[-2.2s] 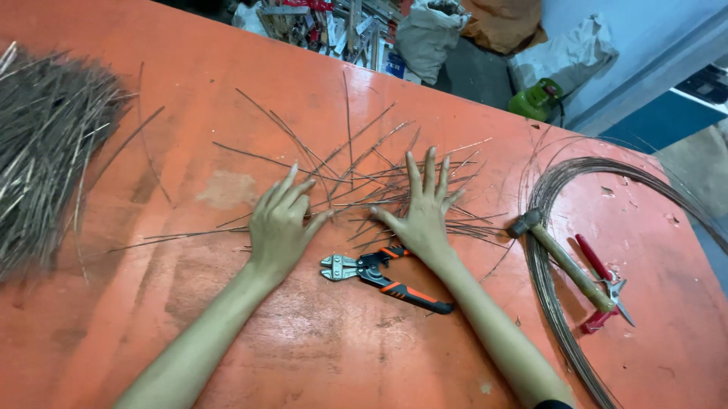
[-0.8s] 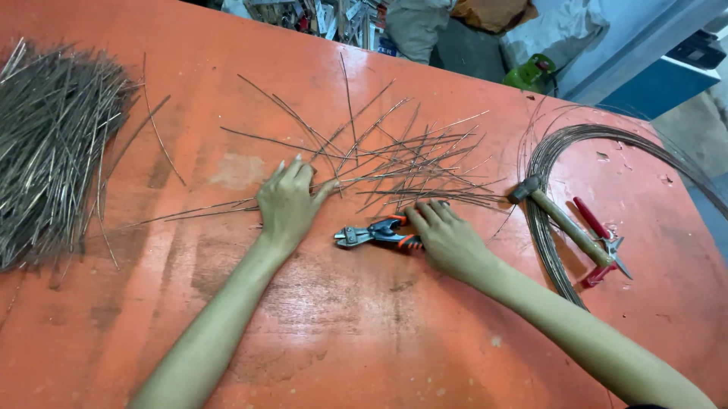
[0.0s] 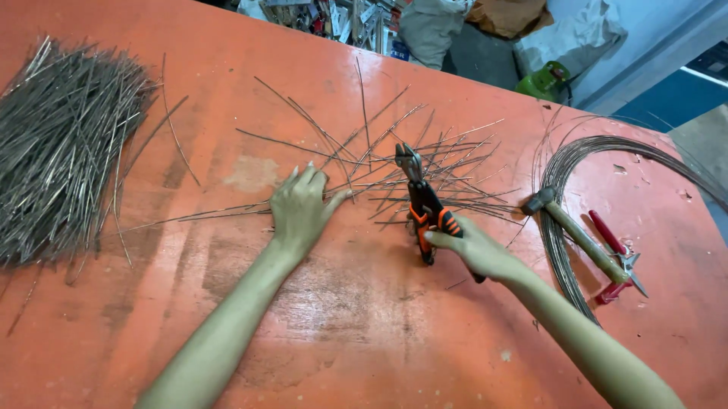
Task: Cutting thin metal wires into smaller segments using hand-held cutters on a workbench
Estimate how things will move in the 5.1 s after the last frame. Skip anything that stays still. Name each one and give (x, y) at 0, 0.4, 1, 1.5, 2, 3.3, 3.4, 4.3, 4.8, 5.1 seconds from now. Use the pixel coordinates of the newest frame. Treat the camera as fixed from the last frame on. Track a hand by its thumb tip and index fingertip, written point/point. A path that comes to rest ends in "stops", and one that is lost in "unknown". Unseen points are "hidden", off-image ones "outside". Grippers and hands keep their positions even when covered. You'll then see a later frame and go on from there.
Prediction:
orange and black bolt cutters: (425, 204) (447, 204) (399, 211) (402, 212) (399, 208) (408, 226) (413, 233) (414, 239) stops
long thin metal wire: (266, 209) (266, 211) (268, 193) (274, 193) (272, 192) (263, 184) (269, 187) (308, 178) (293, 179) (291, 172)
left hand: (344, 197)/(325, 185) (347, 197)/(326, 185) (351, 168)/(327, 178) (361, 169)/(338, 180) (353, 165)/(338, 174) (342, 162)/(327, 170) (352, 167)/(337, 173) (427, 188)/(411, 181) (359, 167)/(346, 171) (360, 162)/(344, 167)
right hand: (420, 235)/(414, 227) (425, 247)/(425, 225) (409, 253)/(404, 250) (409, 248)/(407, 243) (399, 248)/(394, 241) (414, 263)/(423, 229) (420, 264)/(435, 224) (456, 184)/(449, 194) (476, 144)/(486, 149) (406, 155)/(412, 150)

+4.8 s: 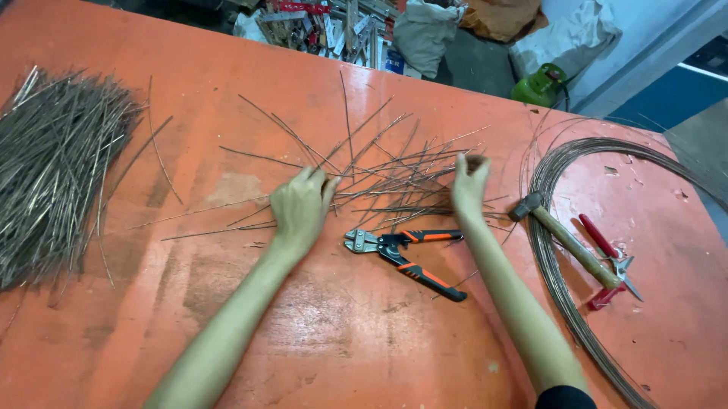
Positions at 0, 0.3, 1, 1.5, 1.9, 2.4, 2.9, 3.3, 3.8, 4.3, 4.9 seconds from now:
left hand: (337, 181)/(325, 186) (337, 177)/(322, 182) (352, 190)/(338, 196) (322, 177)/(311, 178) (325, 175)/(320, 175) (331, 183)/(327, 183) (342, 183)/(323, 189) (342, 182)/(313, 196) (341, 180)/(311, 195) (339, 180)/(314, 191) (340, 180)/(315, 190)
right hand: (458, 153)/(469, 158) (384, 168)/(390, 162) (426, 142)/(442, 165) (390, 155)/(418, 122) (386, 161)/(424, 123) (380, 170)/(422, 120) (380, 170)/(422, 118) (376, 175)/(412, 124) (376, 175)/(416, 124) stops

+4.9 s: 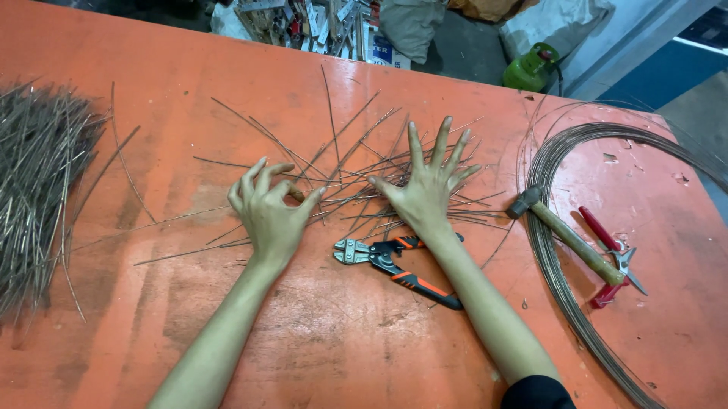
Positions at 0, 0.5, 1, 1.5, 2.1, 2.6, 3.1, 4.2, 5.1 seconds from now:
left hand: (326, 189)/(299, 201) (325, 190)/(300, 201) (324, 191)/(301, 203) (322, 190)/(301, 198) (320, 189)/(304, 196) (312, 193)/(317, 189) (320, 194)/(307, 193) (327, 196)/(296, 205) (328, 193)/(298, 203)

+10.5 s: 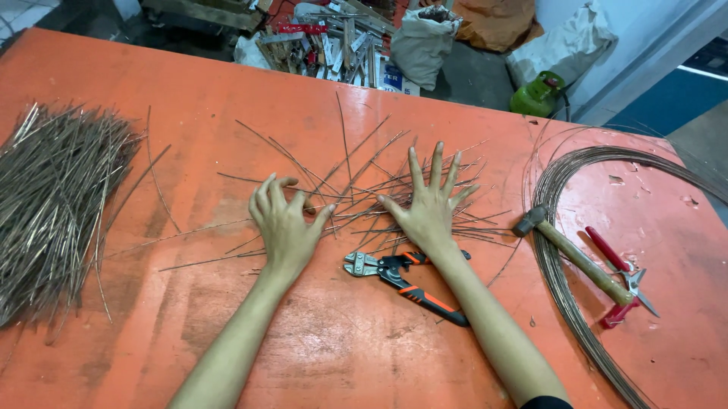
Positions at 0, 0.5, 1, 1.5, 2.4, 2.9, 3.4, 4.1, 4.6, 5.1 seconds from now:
right hand: (375, 196)/(409, 147) (377, 195)/(408, 148) (375, 195)/(406, 149) (377, 196)/(409, 149) (372, 202)/(399, 155) (379, 203)/(397, 204) (375, 213)/(399, 220) (380, 208)/(406, 195) (400, 200)/(415, 206) (402, 189)/(422, 203)

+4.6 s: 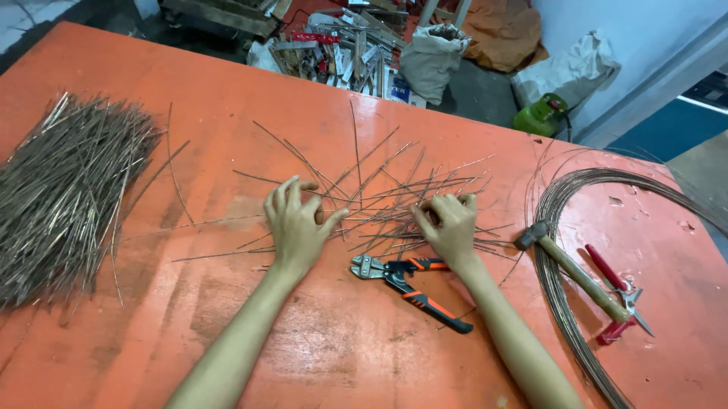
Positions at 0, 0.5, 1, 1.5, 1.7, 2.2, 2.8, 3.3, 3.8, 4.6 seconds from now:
left hand: (346, 212)/(316, 222) (345, 208)/(321, 214) (350, 209)/(327, 215) (345, 205)/(320, 217) (343, 203)/(321, 211) (347, 211)/(325, 219) (349, 210)/(327, 219) (342, 211)/(324, 217) (346, 216)/(334, 213) (347, 208)/(330, 212)
right hand: (408, 207)/(422, 213) (410, 197)/(429, 211) (423, 199)/(440, 219) (408, 183)/(411, 181) (390, 185)/(412, 160) (402, 192)/(418, 201) (416, 187)/(426, 205) (418, 195)/(429, 205) (415, 195)/(430, 209) (409, 201)/(415, 201)

